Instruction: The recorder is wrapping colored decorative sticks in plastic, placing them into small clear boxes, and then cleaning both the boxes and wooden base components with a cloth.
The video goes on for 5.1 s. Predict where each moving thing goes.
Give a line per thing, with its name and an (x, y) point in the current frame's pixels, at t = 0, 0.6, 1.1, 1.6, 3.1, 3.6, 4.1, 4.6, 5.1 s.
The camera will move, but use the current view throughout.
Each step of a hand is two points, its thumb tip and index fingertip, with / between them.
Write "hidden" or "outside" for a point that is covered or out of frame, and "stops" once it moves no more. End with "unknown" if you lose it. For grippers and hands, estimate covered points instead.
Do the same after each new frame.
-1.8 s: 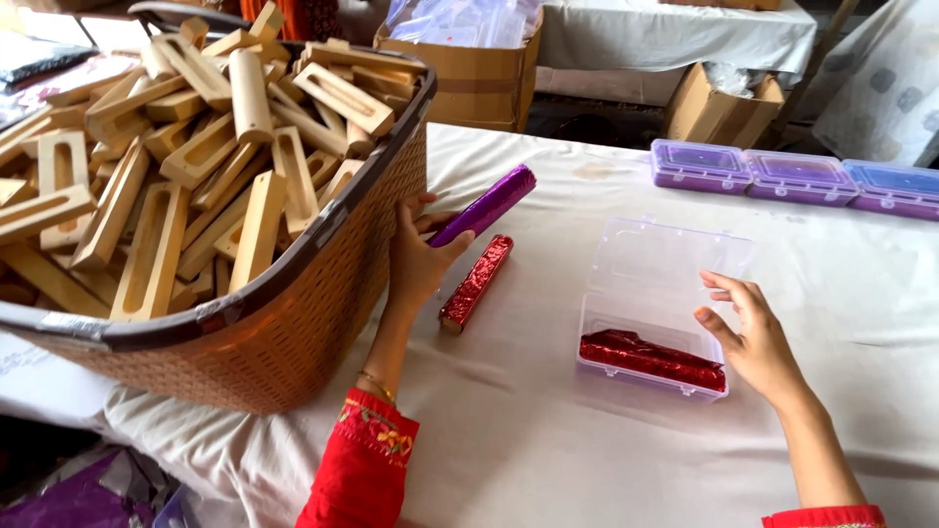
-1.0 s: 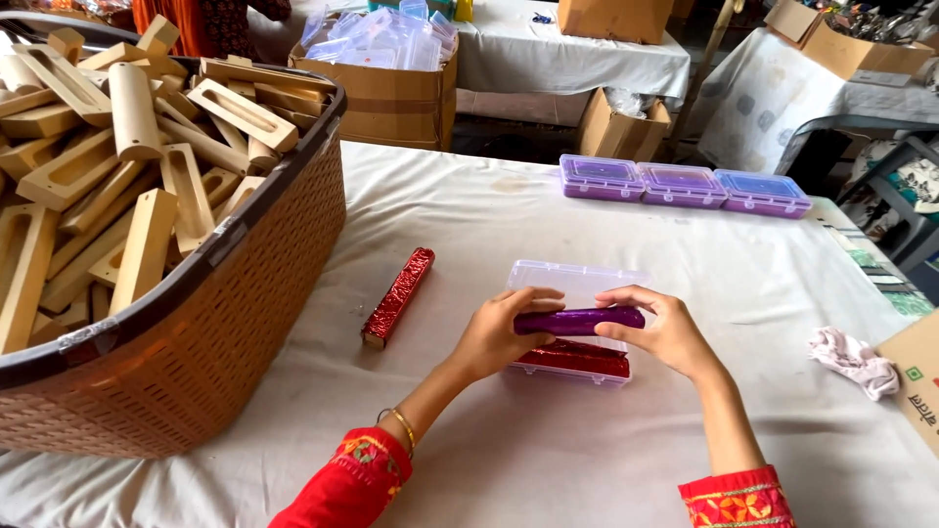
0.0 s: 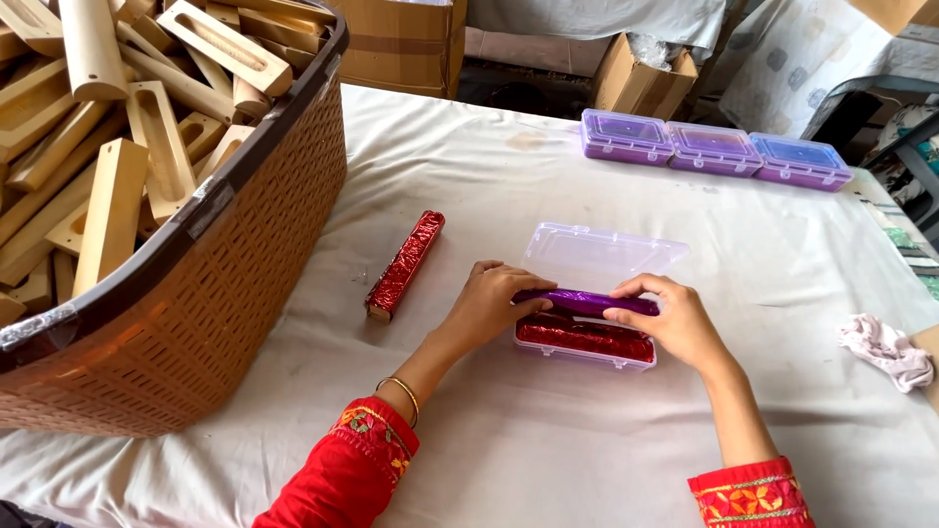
purple foil-wrapped stick: (584, 304) (586, 313) (582, 316) (588, 316) (597, 325) stops
red foil-wrapped stick: (405, 264) (405, 264) (405, 264) (405, 264) (443, 252) (523, 256) (549, 321) (555, 301) (566, 295)
left hand: (549, 305)/(552, 285) (548, 315)/(547, 299) (566, 347)/(548, 291) (563, 364)/(552, 300) (451, 259)/(407, 218) (505, 251)/(501, 234) (539, 311)/(528, 282) (547, 280)/(562, 291) (544, 269)/(572, 291)
right hand: (608, 312)/(616, 299) (604, 323)/(601, 307) (598, 372)/(600, 306) (601, 374)/(596, 310) (639, 308)/(614, 321) (662, 297)/(601, 232) (566, 358)/(590, 254) (591, 301)/(588, 282) (595, 300)/(598, 272)

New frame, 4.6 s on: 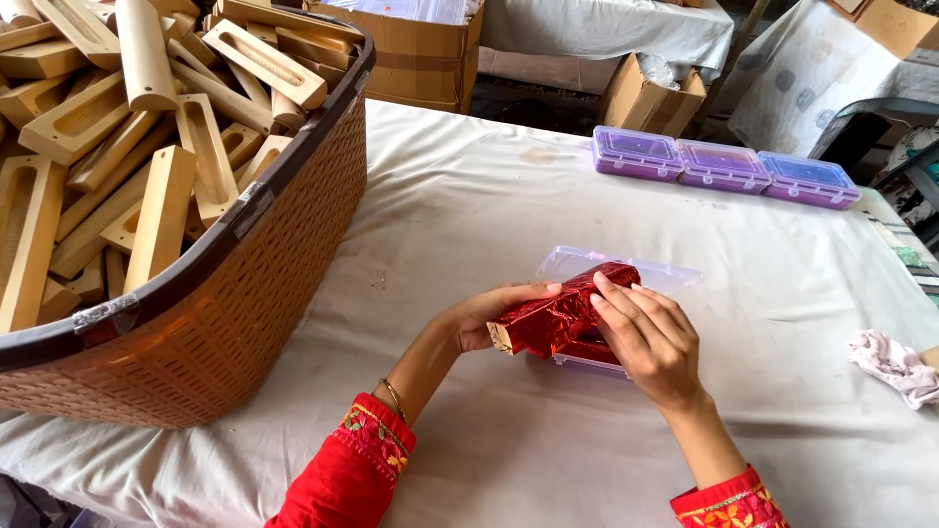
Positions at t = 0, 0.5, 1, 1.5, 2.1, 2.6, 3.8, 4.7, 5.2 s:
red foil-wrapped stick: (563, 309) (575, 304) (588, 286) (602, 302) (599, 306) (592, 306) (602, 305) stops
left hand: (556, 289)/(571, 300) (553, 278)/(580, 300) (539, 261)/(538, 259) (555, 298)/(547, 275) (552, 294)/(542, 284) (540, 290)/(537, 282) (528, 277)/(532, 284) (538, 306)/(526, 279) (543, 307)/(522, 275)
right hand: (599, 310)/(596, 291) (603, 309)/(605, 282) (610, 311)/(612, 270) (628, 305)/(623, 288) (625, 305)/(620, 302) (616, 303)/(616, 302) (682, 340)/(666, 324) (665, 335)/(662, 320) (661, 325)/(665, 313)

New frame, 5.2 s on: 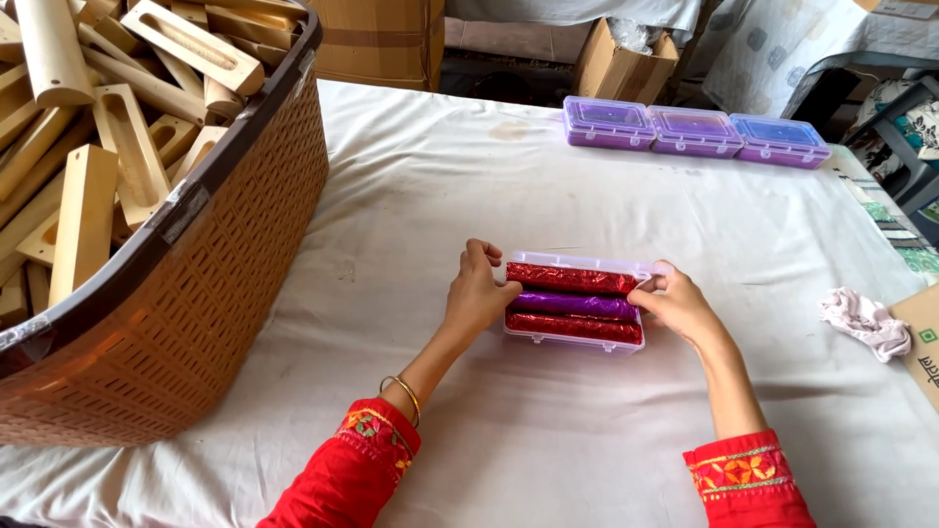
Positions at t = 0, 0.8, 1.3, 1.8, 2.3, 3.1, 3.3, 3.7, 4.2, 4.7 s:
clear plastic hinged box: (575, 305) (574, 293) (569, 296) (568, 294) (563, 292) (575, 296) (564, 296) (565, 298) (566, 294) (558, 295)
pale pink wiping cloth: (866, 323) (866, 323) (866, 323) (866, 323) (866, 323) (844, 311) (768, 271) (534, 295) (538, 293) (554, 281)
left hand: (514, 286)/(492, 255) (518, 284)/(493, 250) (534, 298)/(547, 288) (553, 309)/(545, 290) (551, 311)/(542, 294) (553, 309)/(548, 271) (542, 328)/(510, 244) (525, 346)/(504, 250) stops
right hand: (631, 296)/(634, 284) (630, 290)/(626, 264) (606, 307)/(581, 281) (594, 350)/(578, 286) (590, 348)/(576, 291) (845, 314)/(867, 312) (788, 284)/(797, 272) (538, 322)/(534, 290) (545, 317)/(539, 292) (564, 295)/(564, 261)

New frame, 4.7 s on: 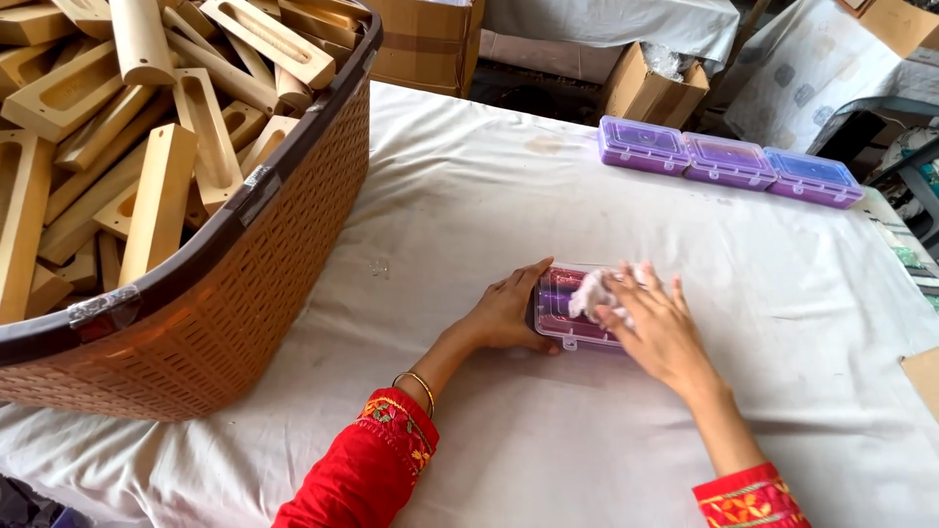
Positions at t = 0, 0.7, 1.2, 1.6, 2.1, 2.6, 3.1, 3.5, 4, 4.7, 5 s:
clear plastic hinged box: (593, 309) (602, 307) (596, 306) (600, 309) (599, 309) (598, 310) (600, 310) (614, 311) (614, 315) (608, 311) (605, 308)
pale pink wiping cloth: (596, 296) (591, 302) (628, 284) (554, 301) (552, 309) (602, 292) (631, 323) (562, 299) (574, 299) (565, 306) (635, 297)
right hand: (599, 311)/(599, 277) (591, 329)/(578, 307) (623, 296)/(614, 276) (556, 328)/(543, 289) (566, 336)/(544, 312) (613, 312)/(594, 282) (632, 339)/(616, 330) (568, 333)/(541, 304) (582, 327)/(566, 302) (550, 336)/(541, 290) (634, 305)/(622, 285)

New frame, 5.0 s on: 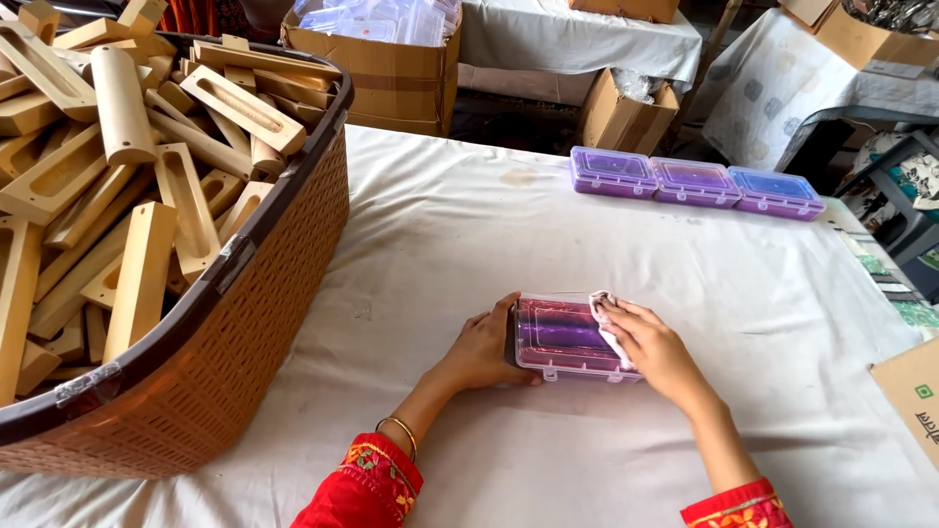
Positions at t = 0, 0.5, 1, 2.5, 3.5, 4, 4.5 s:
clear plastic hinged box: (578, 339) (604, 358) (561, 256) (567, 163) (543, 185) stops
pale pink wiping cloth: (609, 326) (657, 334) (648, 344) (655, 352) (658, 344) (669, 352) (652, 361)
left hand: (538, 388)/(514, 293) (587, 409)/(610, 374) (539, 288)/(559, 271) (576, 240)/(578, 202) unknown
right hand: (614, 329)/(602, 310) (656, 332)/(647, 317) (648, 336)/(641, 325) (643, 353)/(644, 344) (643, 346)/(645, 330) (655, 350)/(656, 337) (639, 359)/(643, 348)

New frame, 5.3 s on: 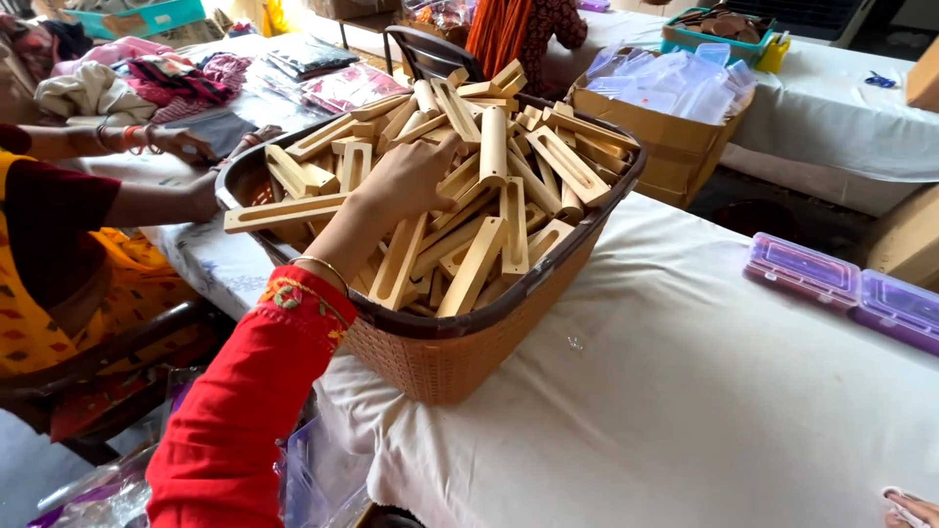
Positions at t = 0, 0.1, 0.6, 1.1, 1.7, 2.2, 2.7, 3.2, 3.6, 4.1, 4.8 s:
pale pink wiping cloth: (901, 506) (908, 506) (874, 489) (878, 489) (874, 499) (886, 508) (885, 504) (734, 479) (777, 474) (782, 466) (792, 452)
wooden base with long slot: hidden hidden hidden hidden (690, 198) (809, 480) (809, 480) (794, 456) (774, 446) (773, 452) (781, 455)
wooden base with two holes: hidden hidden hidden hidden (631, 177) (683, 392) (667, 394) (669, 384) stops
left hand: (457, 212)/(449, 148) (455, 214)/(450, 151) (345, 60)/(314, 48) (427, 249)/(393, 166) (626, 232)/(620, 145) (783, 426)/(779, 381) (731, 440)/(723, 409) (724, 483)/(727, 404) (725, 485)/(722, 404) stops
right hand: (860, 493)/(866, 480) (859, 494)/(865, 480) (849, 481)/(851, 465) (861, 481)/(863, 469) (859, 497)/(866, 477) (872, 499)/(875, 479) (874, 500)/(873, 478) (745, 472)/(741, 444) (781, 476)/(776, 461) (777, 480)/(773, 462) (794, 471)/(785, 446)

